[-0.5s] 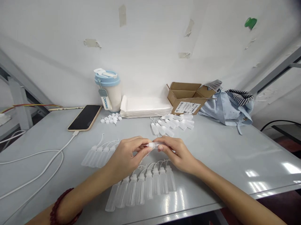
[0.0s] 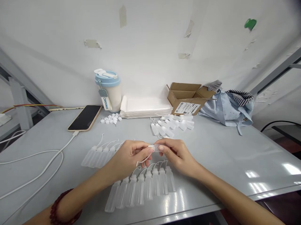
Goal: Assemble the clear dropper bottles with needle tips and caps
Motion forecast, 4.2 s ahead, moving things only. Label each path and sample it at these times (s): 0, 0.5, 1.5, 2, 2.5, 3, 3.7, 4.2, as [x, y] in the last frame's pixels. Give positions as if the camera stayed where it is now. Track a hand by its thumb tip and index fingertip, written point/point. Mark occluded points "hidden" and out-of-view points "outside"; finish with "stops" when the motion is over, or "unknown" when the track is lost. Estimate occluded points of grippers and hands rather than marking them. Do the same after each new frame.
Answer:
clear dropper bottle: [158, 148] [159, 144] [159, 150] [173, 142] [173, 142] [173, 142] [173, 142] hidden
white needle tip cap: [151, 148] [152, 144] [152, 150] [166, 138] [166, 138] [166, 138] [166, 138] hidden
clear dropper bottle: [170, 179] [170, 179] [170, 179] [170, 179] [170, 179] [171, 180] [176, 178] [160, 143]
white needle tip cap: hidden hidden hidden hidden hidden [113, 129] [114, 130] [143, 137]
left hand: [153, 148]/[152, 161] [152, 141]/[152, 155] [154, 152]/[152, 165] [121, 122]/[122, 124] [114, 126]/[120, 124] [114, 129]/[114, 129] [116, 130]/[114, 131] [146, 137]/[143, 141]
right hand: [159, 146]/[153, 150] [157, 146]/[154, 143] [159, 141]/[165, 155] [175, 121]/[172, 120] [173, 132]/[171, 135] [173, 175]/[190, 181] [175, 174]/[190, 177] [158, 145]/[159, 149]

